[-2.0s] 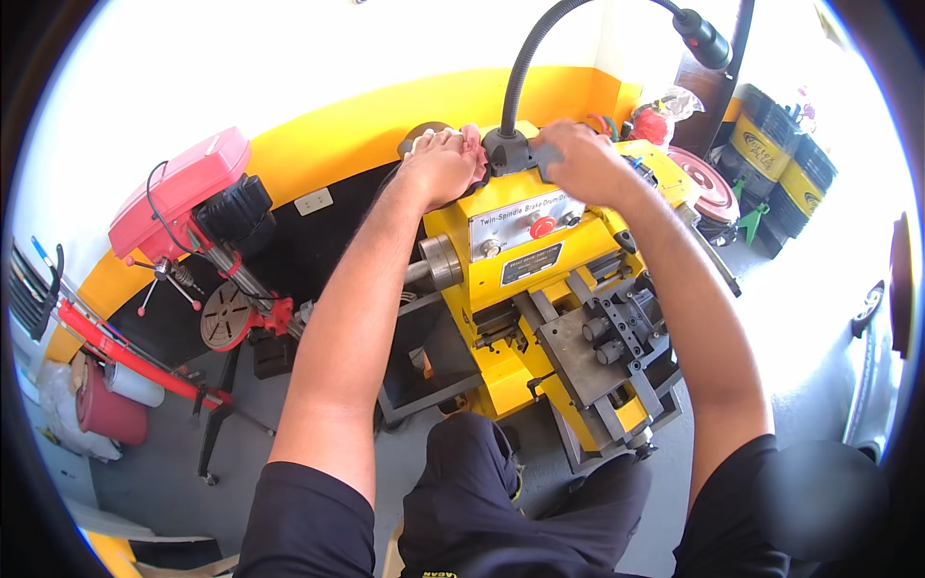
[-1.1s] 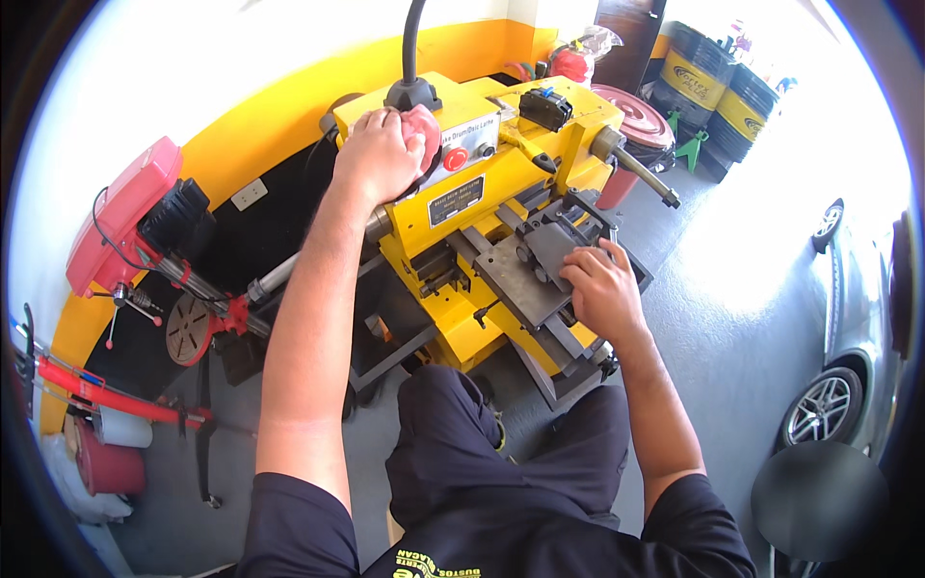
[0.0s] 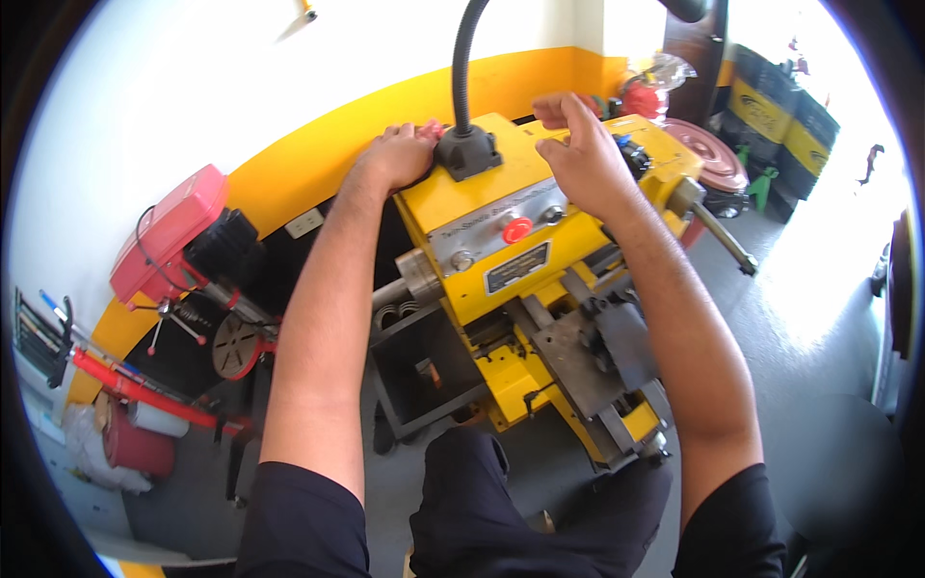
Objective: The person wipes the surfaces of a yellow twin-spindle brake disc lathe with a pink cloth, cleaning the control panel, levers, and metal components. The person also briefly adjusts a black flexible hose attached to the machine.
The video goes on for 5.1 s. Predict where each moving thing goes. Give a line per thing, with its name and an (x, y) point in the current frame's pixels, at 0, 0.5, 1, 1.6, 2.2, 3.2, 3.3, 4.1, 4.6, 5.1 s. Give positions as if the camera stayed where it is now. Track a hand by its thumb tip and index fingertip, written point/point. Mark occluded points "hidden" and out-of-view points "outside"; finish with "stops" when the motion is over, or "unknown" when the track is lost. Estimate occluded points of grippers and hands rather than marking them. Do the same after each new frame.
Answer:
pink cloth with black trim: (428, 136) (423, 152) (437, 140) (452, 128) (432, 211) (544, 180) (525, 188) (473, 124) (446, 124) (550, 153)
left hand: (431, 132)/(417, 135) (432, 158)/(427, 158) (427, 132)/(438, 134) (443, 140)/(449, 138) (483, 239)/(484, 183) (424, 149)/(427, 144) (424, 141)/(429, 136) (435, 141)/(434, 119) (430, 137)/(427, 121) (485, 119)/(486, 130)
right hand: (545, 140)/(542, 106) (454, 147)/(454, 122) (457, 138)/(465, 120) (459, 139)/(479, 110) (491, 125)/(503, 99) (511, 184)/(526, 166) (497, 190)/(514, 171) (491, 141)/(472, 134) (462, 141)/(463, 141) (552, 147)/(548, 142)

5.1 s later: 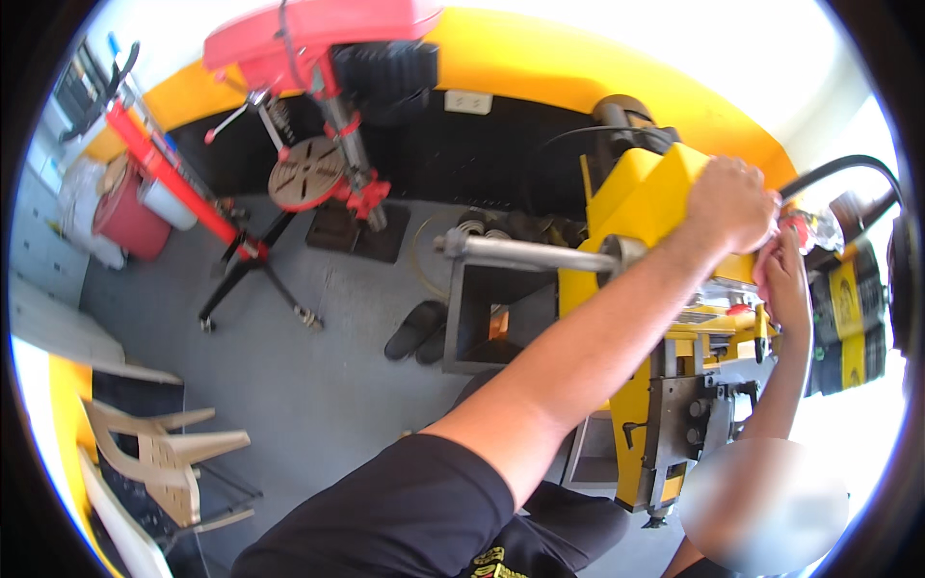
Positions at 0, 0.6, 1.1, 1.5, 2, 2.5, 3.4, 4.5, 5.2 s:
pink cloth with black trim: (773, 257) (735, 232) (718, 182) (739, 171) (739, 266) (767, 245) (765, 270) (780, 277) (719, 227)
left hand: (778, 207)/(759, 203) (704, 99)/(716, 109) (724, 184)/(726, 172) (733, 184)/(748, 184) (727, 292)/(755, 272) (716, 183)/(723, 173) (765, 223)/(761, 201) (744, 147)/(736, 152) (716, 222)/(720, 195)
right hand: (780, 257)/(776, 247) (701, 256)/(713, 216) (788, 257)/(800, 238) (768, 233)/(785, 222) (777, 303)/(793, 293) (765, 253)/(761, 247) (771, 274)/(771, 250) (782, 288)/(785, 272) (795, 254)/(805, 233)

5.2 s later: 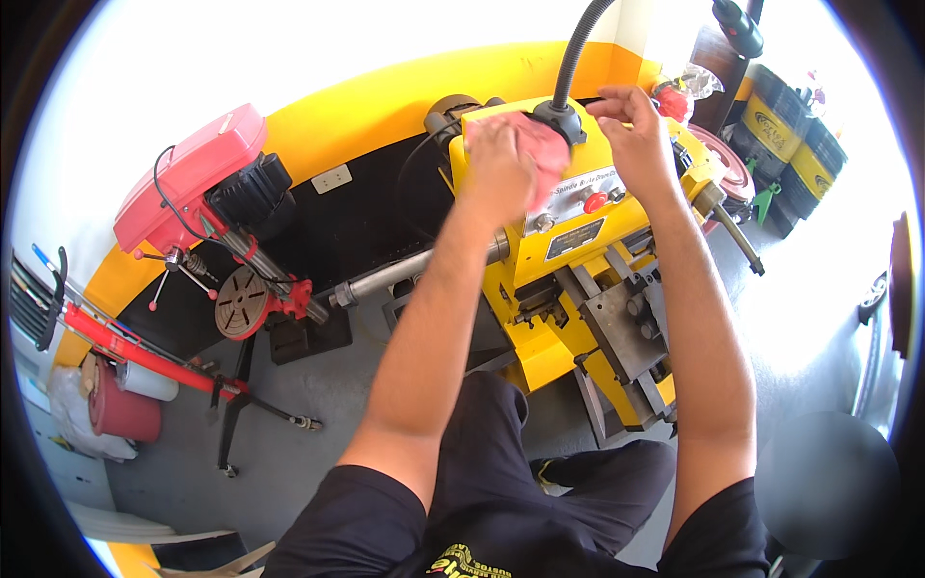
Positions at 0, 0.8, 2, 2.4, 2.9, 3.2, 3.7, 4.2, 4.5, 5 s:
pink cloth with black trim: (528, 152) (539, 170) (546, 206) (530, 183) (546, 181) (417, 143) (565, 188) (529, 218) (528, 217) (506, 247)
left hand: (518, 151)/(514, 128) (549, 188)/(527, 132) (552, 199)/(501, 161) (558, 204)/(531, 151) (549, 198)/(542, 156) (430, 127)/(418, 107) (551, 192)/(550, 164) (547, 224)/(512, 188) (543, 215)/(512, 191) (513, 238)/(495, 214)
right hand: (601, 118)/(601, 96) (528, 90)/(560, 75) (535, 101)/(566, 72) (533, 98)/(560, 74) (526, 96)/(553, 75) (525, 98)/(553, 78) (536, 98)/(563, 78) (531, 98)/(557, 77) (528, 100)/(553, 84) (528, 101)/(553, 84)

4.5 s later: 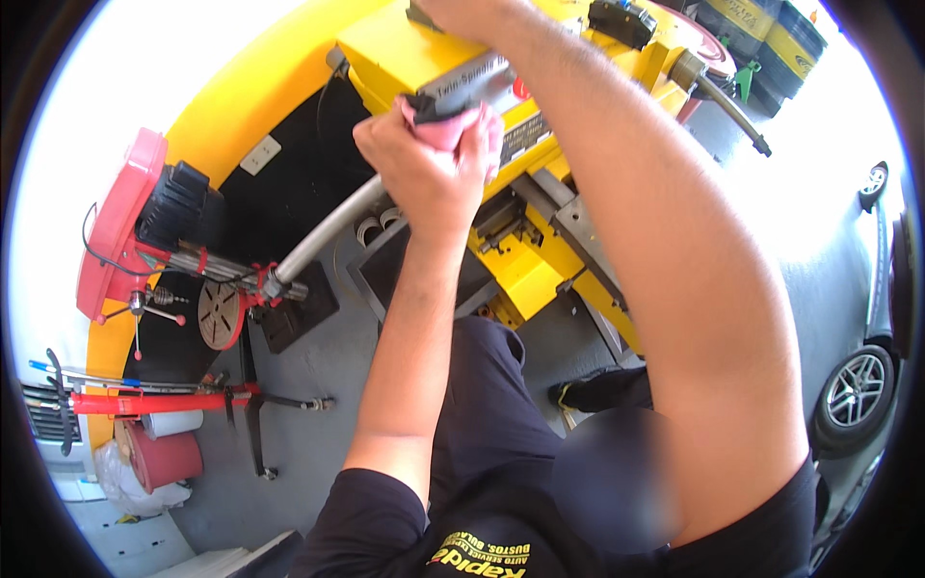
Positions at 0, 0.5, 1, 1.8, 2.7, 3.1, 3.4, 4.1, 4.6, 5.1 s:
pink cloth with black trim: (451, 124) (434, 169) (444, 140) (452, 103) (461, 108) (453, 80) (460, 127) (451, 144) (434, 227) (449, 303)
left hand: (473, 116)/(416, 97) (441, 156)/(406, 133) (468, 135)/(405, 97) (464, 102)/(417, 57) (473, 89)/(427, 49) (487, 73)/(385, 36) (496, 128)/(395, 110) (479, 131)/(379, 108) (408, 190)/(341, 190) (439, 245)/(450, 199)
right hand: outside outside outside outside outside outside outside outside outside (465, 263)/(432, 239)

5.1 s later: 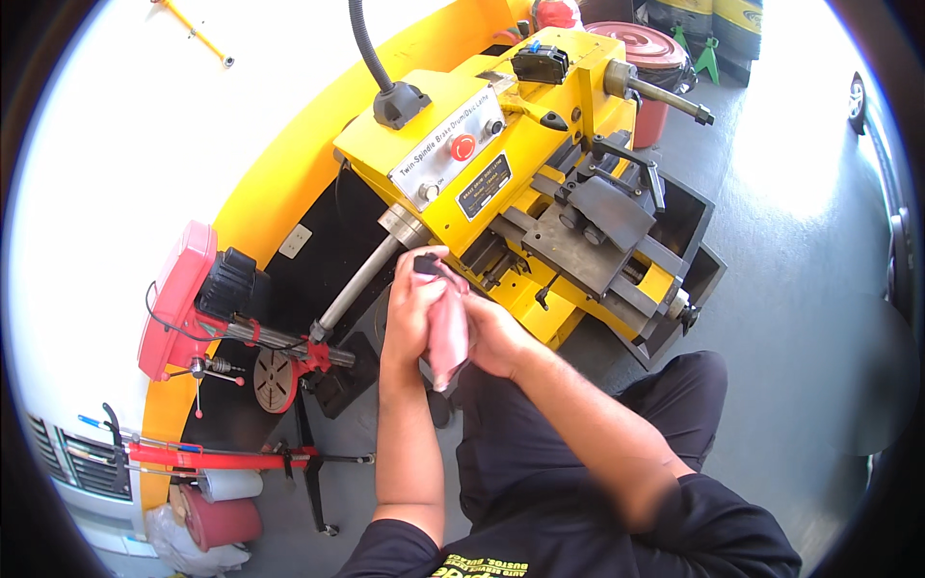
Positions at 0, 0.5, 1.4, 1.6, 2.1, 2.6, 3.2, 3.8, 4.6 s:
pink cloth with black trim: (445, 321) (447, 126) (488, 102) (547, 80) (489, 128) (518, 158) (486, 135) (490, 147) (487, 186)
left hand: (426, 277)/(430, 246) (394, 87)/(365, 81) (394, 89)/(369, 86) (391, 87)/(367, 88) (394, 90)/(363, 92) (399, 91)/(365, 91) stops
right hand: (451, 289)/(428, 279) (451, 149)/(458, 133) (485, 89)/(488, 88) (548, 45)/(550, 36) (480, 135)/(491, 110) (530, 131)/(527, 127) (492, 111)/(503, 109) (485, 136)/(499, 129) (454, 202)/(488, 168)

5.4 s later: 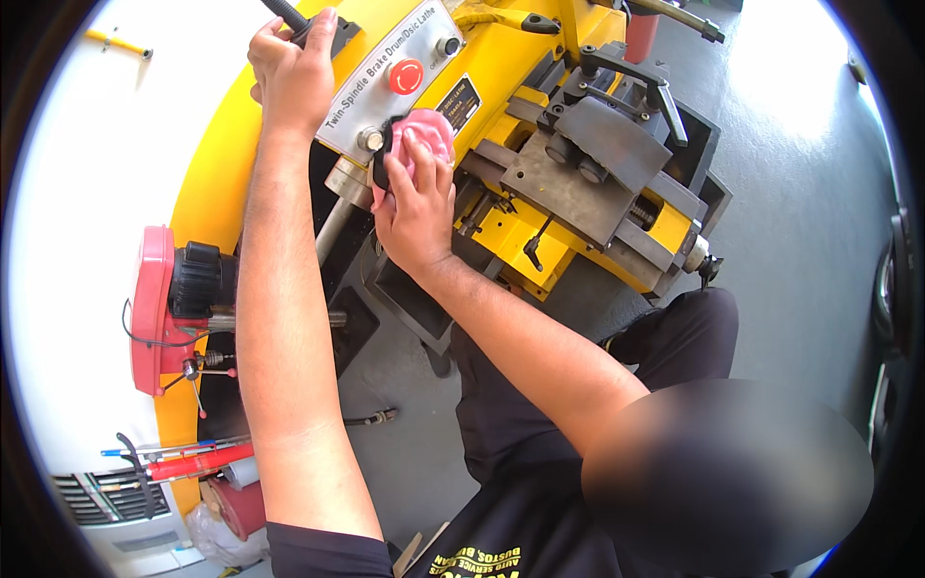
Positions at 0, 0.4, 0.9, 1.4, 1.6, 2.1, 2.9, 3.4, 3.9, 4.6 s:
pink cloth with black trim: (415, 147) (362, 175) (376, 186) (350, 166) (359, 182) (375, 189) (410, 132) (344, 125) (339, 53) (427, 126)
left hand: (324, 13)/(277, 26) (331, 22)/(280, 23) (324, 12)/(292, 21) (324, 10)/(293, 23) (324, 12)/(292, 23) (327, 17)/(302, 19) (325, 10)/(279, 28) (238, 37)/(281, 25) (231, 30)/(304, 5) (245, 35)/(286, 17)
right hand: (385, 191)/(387, 149) (369, 218)/(356, 167) (374, 221)/(372, 160) (355, 211)/(339, 147) (364, 224)/(348, 162) (380, 223)/(372, 167) (372, 184)/(391, 121) (324, 188)/(332, 103) (281, 116)/(292, 66) (438, 129)/(431, 120)

